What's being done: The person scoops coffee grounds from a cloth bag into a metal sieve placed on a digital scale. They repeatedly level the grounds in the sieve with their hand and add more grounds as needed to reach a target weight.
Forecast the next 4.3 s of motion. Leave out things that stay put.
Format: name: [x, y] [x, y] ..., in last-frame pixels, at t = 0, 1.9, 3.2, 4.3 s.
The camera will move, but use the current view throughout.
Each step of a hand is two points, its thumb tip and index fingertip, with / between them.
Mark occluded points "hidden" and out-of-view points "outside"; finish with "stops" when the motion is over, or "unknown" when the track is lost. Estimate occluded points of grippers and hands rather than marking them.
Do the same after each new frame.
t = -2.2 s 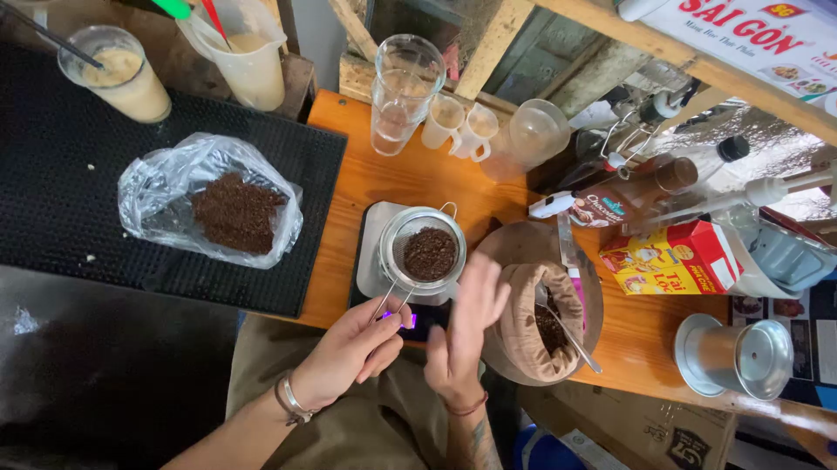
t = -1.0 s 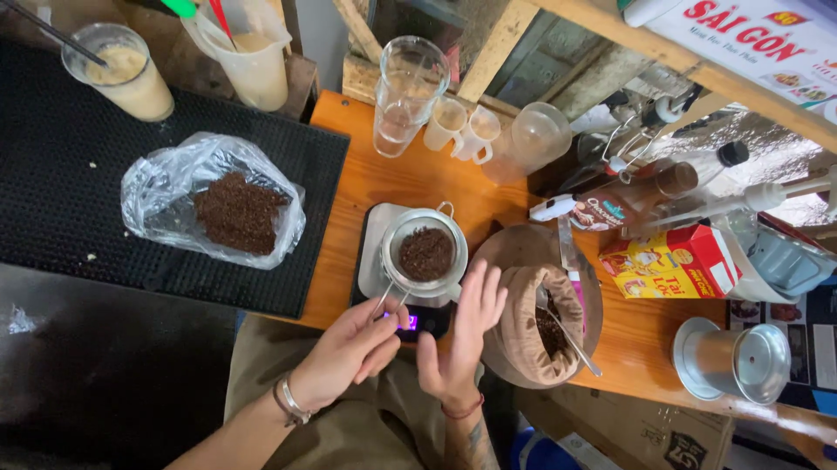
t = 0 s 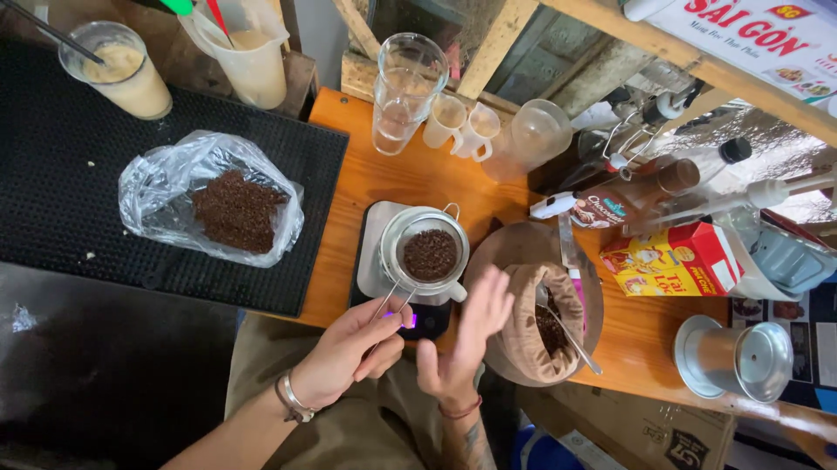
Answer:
small metal mesh sieve: [430, 253] [398, 264] [442, 256] [437, 258]
left hand: [401, 316]/[409, 329] [380, 335]/[391, 331] [417, 321]/[422, 336] [415, 320]/[423, 337]

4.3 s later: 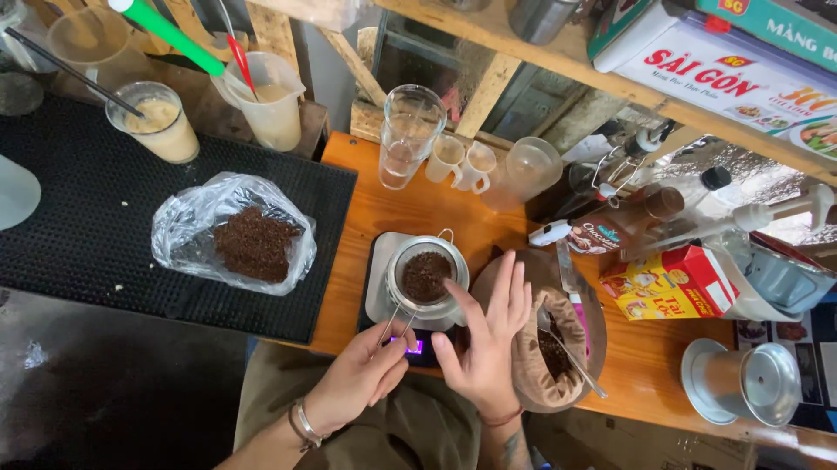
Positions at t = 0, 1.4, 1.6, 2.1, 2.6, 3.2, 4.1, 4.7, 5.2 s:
right hand: [431, 333]/[445, 283] [409, 334]/[417, 287] [424, 316]/[429, 279] [422, 320]/[424, 282] [417, 317]/[420, 282] [425, 314]/[426, 283] [422, 322]/[420, 286] [435, 327]/[419, 289] [442, 322]/[427, 288]

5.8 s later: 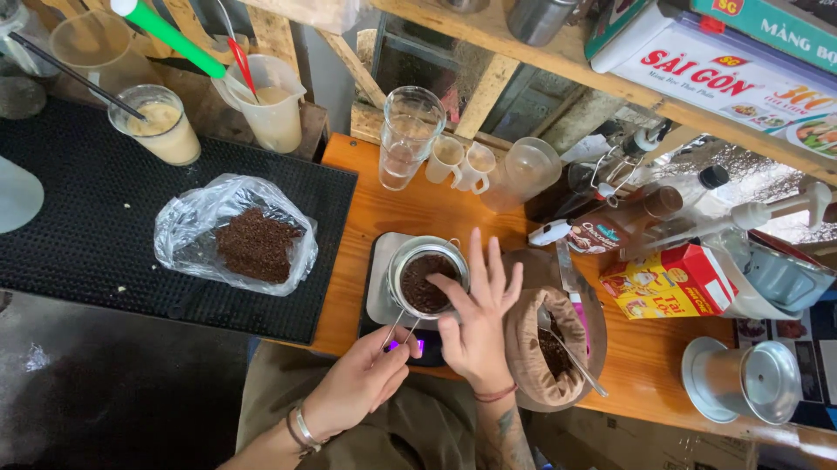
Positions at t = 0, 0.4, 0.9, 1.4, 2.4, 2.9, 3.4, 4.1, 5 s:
small metal mesh sieve: [430, 282] [424, 278] [437, 283] [432, 280] [422, 266] [413, 258] [419, 264] [438, 281] [432, 276]
left hand: [409, 344]/[416, 356] [405, 343]/[411, 356] [412, 345]/[418, 357] [408, 336]/[412, 350] [479, 312]/[479, 277] [473, 279]/[465, 255] unknown
right hand: [440, 320]/[423, 283] [451, 329]/[432, 282] [449, 361]/[487, 294] [430, 353]/[477, 292] unknown

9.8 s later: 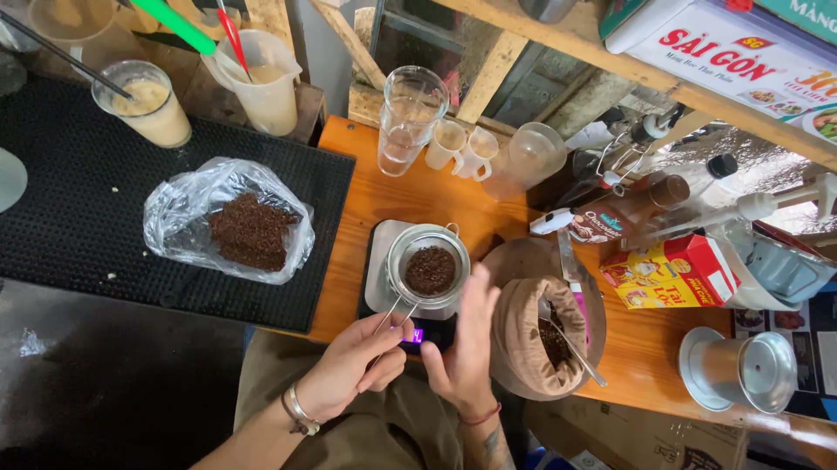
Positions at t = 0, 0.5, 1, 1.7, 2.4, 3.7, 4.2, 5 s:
small metal mesh sieve: [430, 268] [434, 267] [432, 266] [425, 264] [425, 264] [430, 266] [426, 260] [228, 233]
left hand: [404, 328]/[409, 344] [404, 327]/[410, 342] [403, 325]/[410, 340] [402, 327]/[408, 340] [401, 325]/[408, 340] [404, 323]/[408, 337] [401, 324]/[408, 337] [220, 315]/[234, 325]
right hand: [427, 343]/[474, 283] [429, 341]/[480, 283] [421, 343]/[476, 284] [422, 341]/[471, 284] [419, 340]/[461, 283] [421, 338]/[469, 285] [446, 344]/[498, 295] [460, 333]/[501, 292]

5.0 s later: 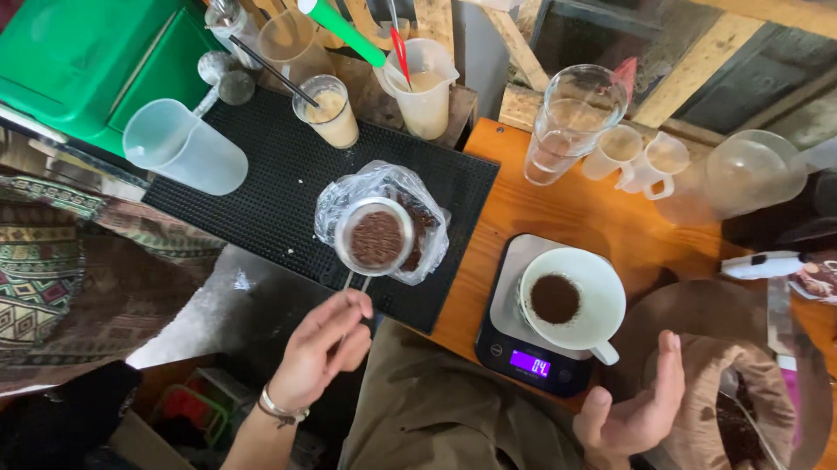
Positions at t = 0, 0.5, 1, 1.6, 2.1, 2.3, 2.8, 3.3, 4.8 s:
small metal mesh sieve: [375, 236] [373, 214] [375, 209] [379, 220] [385, 226] [519, 286] [578, 300] [577, 296] [579, 291]
long metal spoon: [751, 418] [751, 418] [751, 418] [751, 418] [751, 418] [751, 418] [768, 431] [821, 469] [790, 450]
left hand: [360, 311]/[369, 322] [357, 276]/[366, 284] [342, 273]/[341, 273] [342, 282]/[344, 274] [387, 314]/[405, 314] [484, 368]/[503, 379] [541, 368]/[558, 386] [549, 369]/[570, 378] [549, 378]/[567, 373]
right hand: [600, 390]/[667, 354] [607, 390]/[655, 355] [614, 393]/[651, 354] [636, 424]/[653, 360] [641, 418]/[642, 369] outside/[708, 440] outside outside outside

